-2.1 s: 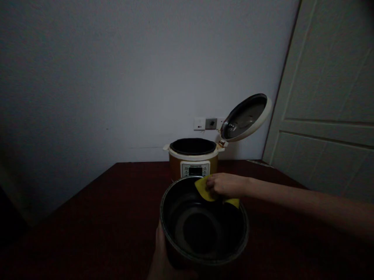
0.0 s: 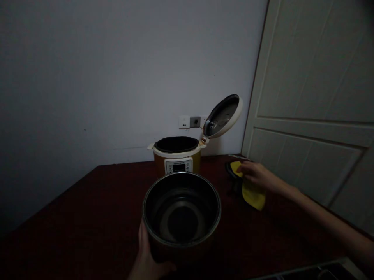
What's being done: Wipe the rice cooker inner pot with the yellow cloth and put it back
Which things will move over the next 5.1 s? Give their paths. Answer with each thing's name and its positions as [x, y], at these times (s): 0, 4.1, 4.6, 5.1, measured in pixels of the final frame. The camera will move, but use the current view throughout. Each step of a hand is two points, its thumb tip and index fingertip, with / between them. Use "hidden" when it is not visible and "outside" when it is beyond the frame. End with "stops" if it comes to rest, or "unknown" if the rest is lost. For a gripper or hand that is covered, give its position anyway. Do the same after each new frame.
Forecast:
right hand: [248, 176]/[237, 175] [193, 132]/[194, 133] [192, 139]/[194, 140] [193, 141]/[195, 141]

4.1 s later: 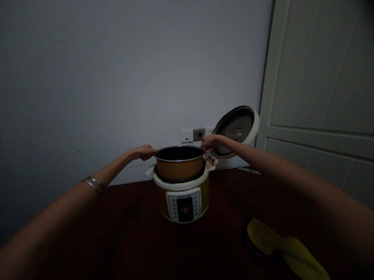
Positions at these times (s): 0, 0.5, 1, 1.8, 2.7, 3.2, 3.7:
rice cooker inner pot: [180, 163] [180, 166] [180, 167] [176, 170] stops
white rice cooker lid: [236, 131] [236, 131] [236, 131] [236, 131] [232, 132] [203, 133] [181, 158]
right hand: [198, 150]/[199, 151] [198, 158]/[200, 158] [199, 161]/[201, 159] [201, 139]/[200, 134] [238, 129]/[232, 131] [208, 120]/[208, 129] [176, 141]/[178, 142]

